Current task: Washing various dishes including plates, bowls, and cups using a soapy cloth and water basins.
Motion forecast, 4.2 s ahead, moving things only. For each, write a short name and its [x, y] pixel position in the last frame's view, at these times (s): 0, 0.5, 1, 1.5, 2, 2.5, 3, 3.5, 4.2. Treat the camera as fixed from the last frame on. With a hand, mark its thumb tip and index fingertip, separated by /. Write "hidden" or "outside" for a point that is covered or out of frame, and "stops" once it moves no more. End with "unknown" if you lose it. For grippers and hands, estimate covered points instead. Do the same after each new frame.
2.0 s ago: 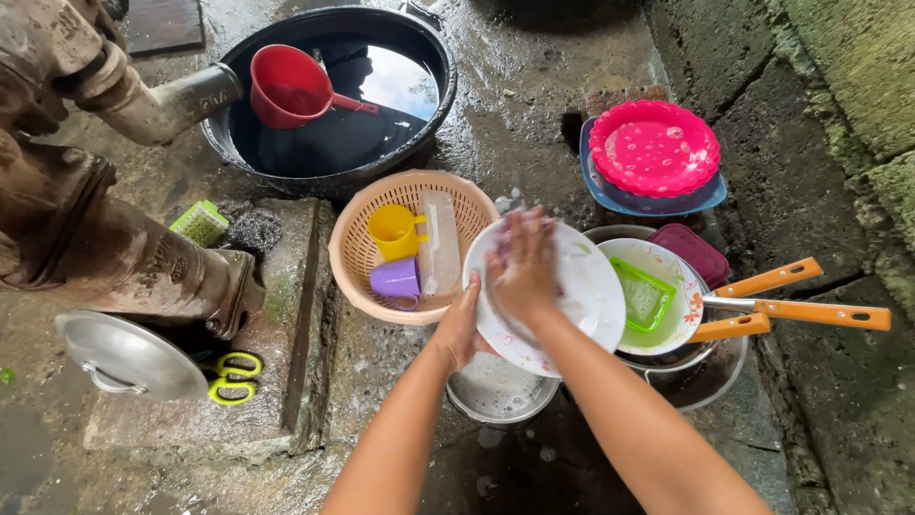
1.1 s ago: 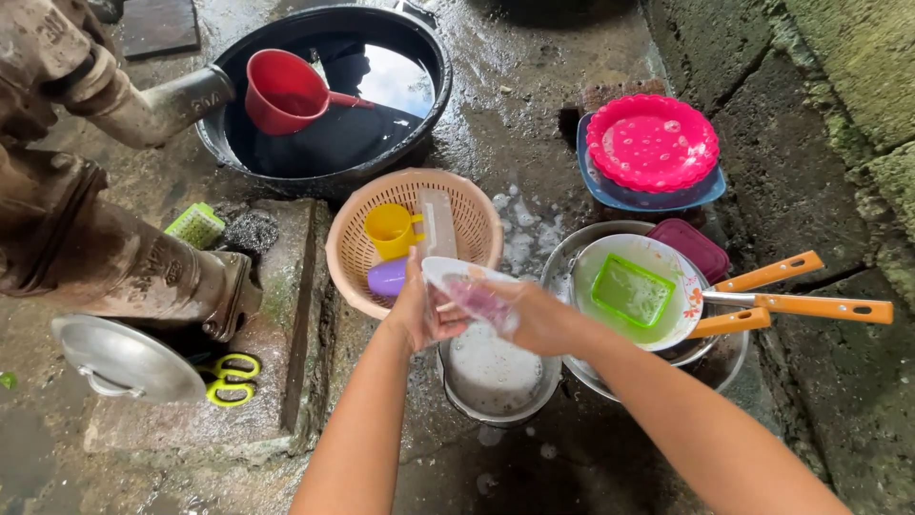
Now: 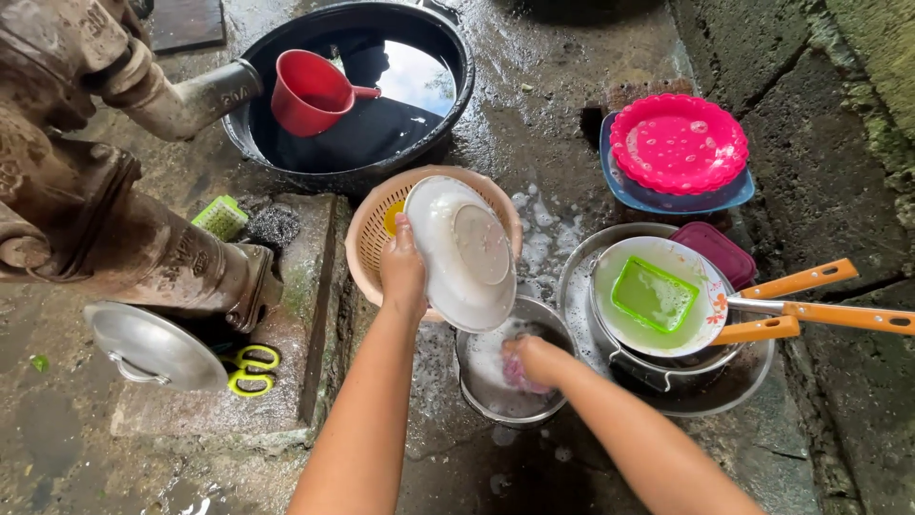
white floral-rimmed plate: [460, 252] [509, 288] [512, 292] [522, 281] [513, 287] [479, 240] [499, 256] [501, 254] [481, 272]
purple dishcloth: [519, 366] [518, 234] [516, 229] [495, 247] [485, 241] [534, 254] [544, 235] [559, 241] [466, 291]
left hand: [401, 219]/[423, 232] [447, 232]/[469, 240] [478, 240]/[492, 253] [480, 233]/[497, 253] [475, 237]/[492, 260] [414, 215]/[445, 226] [436, 219]/[464, 234] [428, 220]/[453, 234] [425, 235]/[450, 243]
right hand: [528, 371]/[513, 357] [523, 238]/[529, 199] [504, 240]/[507, 234] [495, 251]/[492, 237] [488, 253]/[485, 220] [523, 263]/[537, 234] [550, 222]/[552, 206] [565, 226]/[567, 207] [461, 343]/[455, 282]

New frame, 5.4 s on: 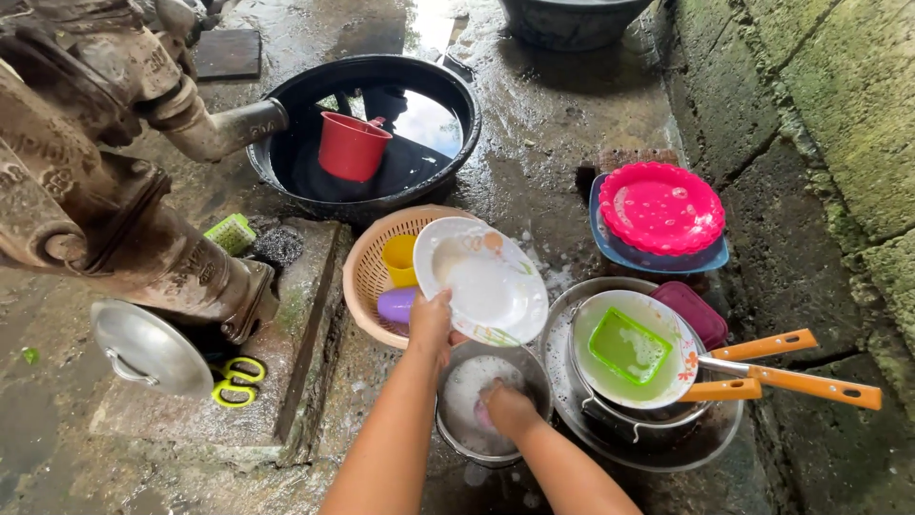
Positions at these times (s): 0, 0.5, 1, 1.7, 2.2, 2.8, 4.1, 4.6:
white floral-rimmed plate: [482, 280] [490, 295] [538, 341] [509, 325] [482, 296] [404, 277] [461, 300] [606, 228]
purple dishcloth: [485, 411] [544, 298] [551, 290] [472, 321] [563, 254] [513, 263] [490, 309] [487, 344]
left hand: [448, 292]/[444, 281] [453, 294]/[454, 297] [477, 315]/[490, 320] [454, 298]/[468, 304] [403, 269]/[411, 277] [342, 275]/[367, 277] [412, 287]/[422, 294] [450, 261]/[464, 254]
right hand: [508, 416]/[491, 394] [539, 318]/[525, 300] [532, 303]/[548, 273] [469, 360]/[459, 320] [520, 268]/[534, 240] [514, 265]/[513, 242] [476, 361]/[481, 296] [645, 256]/[664, 264]

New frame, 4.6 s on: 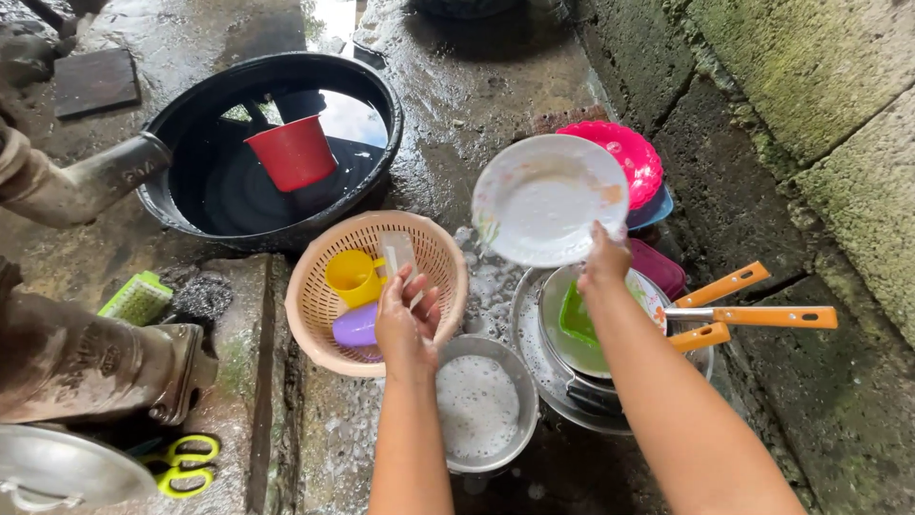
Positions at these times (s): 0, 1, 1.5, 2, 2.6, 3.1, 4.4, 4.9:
white floral-rimmed plate: [550, 200] [588, 178] stops
purple dishcloth: [454, 356] [464, 410] [464, 410] [464, 410] [464, 410] [464, 410] [464, 411] [432, 306]
magenta plastic lid: [656, 267] [656, 267] [656, 267] [656, 267] [656, 267] [632, 262] [405, 336] [446, 342]
green plastic container: [578, 313] [578, 313] [584, 309] [598, 264] [580, 313] [596, 323] stops
left hand: [394, 279]/[408, 266] [425, 309]/[433, 302] [411, 319]/[419, 312] [418, 324]/[426, 315] [419, 325]/[427, 319] [389, 302]/[395, 296] [399, 327]/[387, 326] [416, 328]/[416, 315]
right hand: [594, 222]/[613, 225] [484, 373]/[474, 359] [621, 302]/[610, 287] [628, 266]/[622, 272] [608, 282]/[621, 289] [659, 280]/[671, 250] [468, 418]/[447, 399] [435, 322]/[436, 286]

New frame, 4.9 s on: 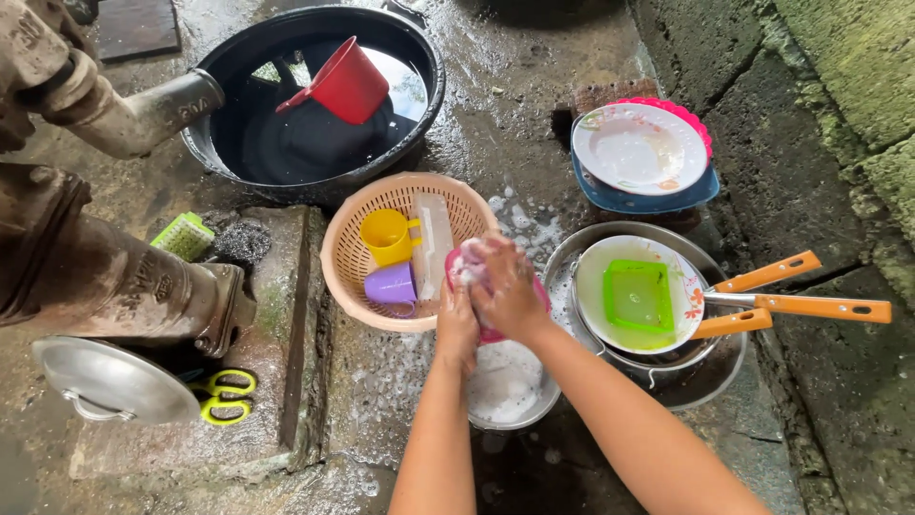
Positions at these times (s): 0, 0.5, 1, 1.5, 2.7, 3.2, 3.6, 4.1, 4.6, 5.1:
purple dishcloth: [473, 263] [494, 261] [502, 277] [499, 282] [492, 318] [543, 265] [497, 284] [490, 283] [495, 282] [519, 281]
magenta plastic lid: [493, 293] [496, 300] [506, 319] [508, 318] [515, 298] [507, 287] [525, 304] [519, 302] [516, 314] [539, 324]
left hand: [459, 281]/[456, 271] [476, 275]/[472, 265] [481, 282]/[481, 281] [480, 279]/[487, 278] [449, 263]/[481, 274] [486, 272]/[482, 257] [477, 272]/[497, 272] [489, 276]/[488, 266] [509, 293]/[490, 268] [511, 307]/[515, 279]
right hand: [474, 280]/[477, 245] [499, 272]/[492, 246] [499, 293]/[496, 264] [498, 302]/[483, 275] [492, 344]/[469, 298] [520, 268]/[527, 253] [490, 289]/[487, 276] [483, 284]/[480, 274] [498, 273]/[498, 272] [511, 287]/[505, 273]

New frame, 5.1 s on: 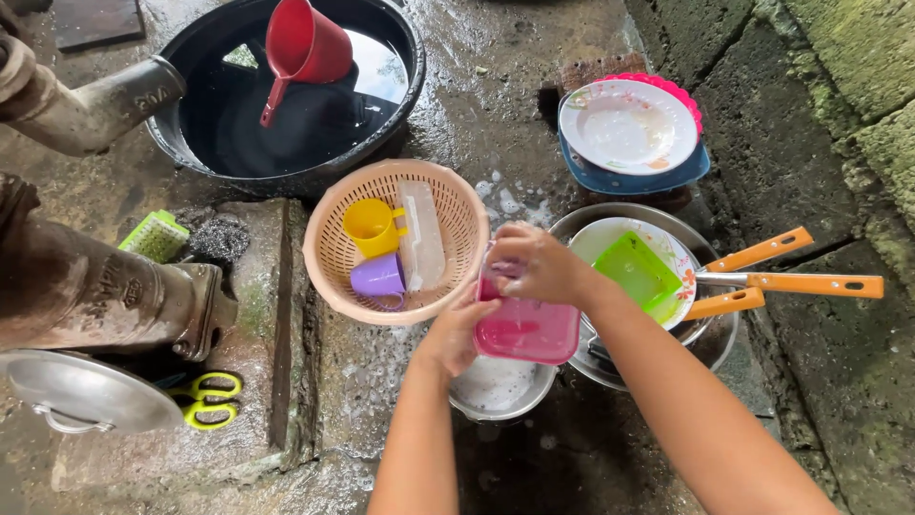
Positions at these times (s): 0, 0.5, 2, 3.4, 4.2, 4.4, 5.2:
purple dishcloth: [505, 270] [506, 273] [482, 332] [482, 332] [482, 332] [475, 341] [442, 295]
magenta plastic lid: [526, 315] [471, 274] [442, 238] [437, 205] stops
white bowl with orange flowers: [632, 276] [632, 276] [632, 276] [626, 286] [450, 246] [424, 256] [477, 249]
left hand: [498, 298]/[500, 268] [466, 272]/[458, 252] [450, 259]/[421, 242] [533, 301]/[537, 291] [448, 274]/[426, 266] [406, 285]/[378, 274] [419, 262]/[428, 260]
right hand: [497, 276]/[490, 262] [506, 273]/[509, 269] [510, 303]/[510, 296] [667, 279]/[642, 269] [494, 313]/[502, 279] [480, 381]/[463, 328] [455, 286]/[443, 248]

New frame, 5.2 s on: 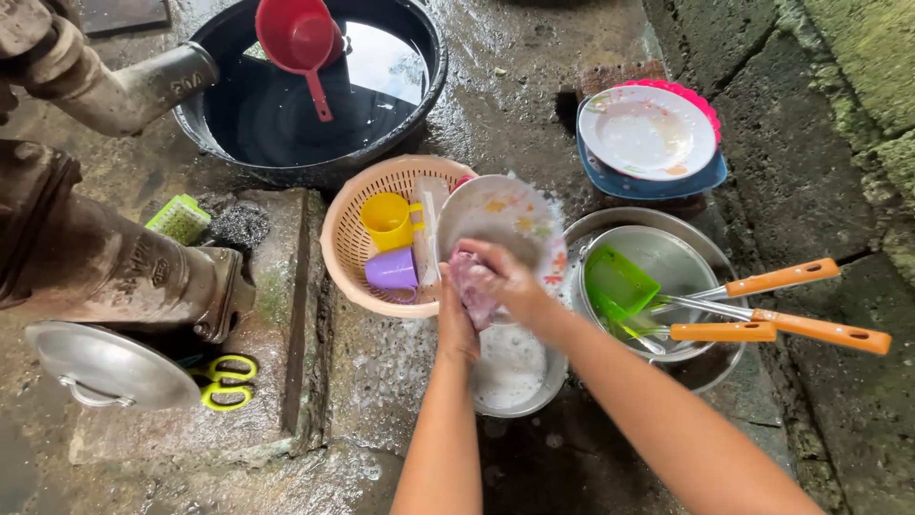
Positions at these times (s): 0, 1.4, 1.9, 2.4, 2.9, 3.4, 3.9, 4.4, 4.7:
purple dishcloth: [473, 283] [516, 298] [513, 337] [511, 357] [501, 294] [526, 279] [526, 261] [517, 291] [509, 301]
white bowl with orange flowers: [500, 243] [488, 267] [456, 265] [437, 262] [483, 275] [494, 261] [487, 257] [492, 269] [480, 253]
left hand: [441, 253]/[447, 252] [463, 297]/[468, 293] [427, 271]/[408, 253] [406, 263]/[389, 252] [436, 257]/[438, 255] [453, 263]/[448, 257] [450, 258]/[443, 245] [458, 265]/[448, 256] [466, 279]/[427, 260]
right hand: [477, 278]/[466, 241] [492, 332]/[486, 323] [507, 342]/[513, 334] [523, 372]/[507, 358] [499, 321]/[475, 310] [513, 307]/[507, 299] [520, 287]/[501, 283] [523, 331]/[501, 311] [498, 314]/[499, 306]

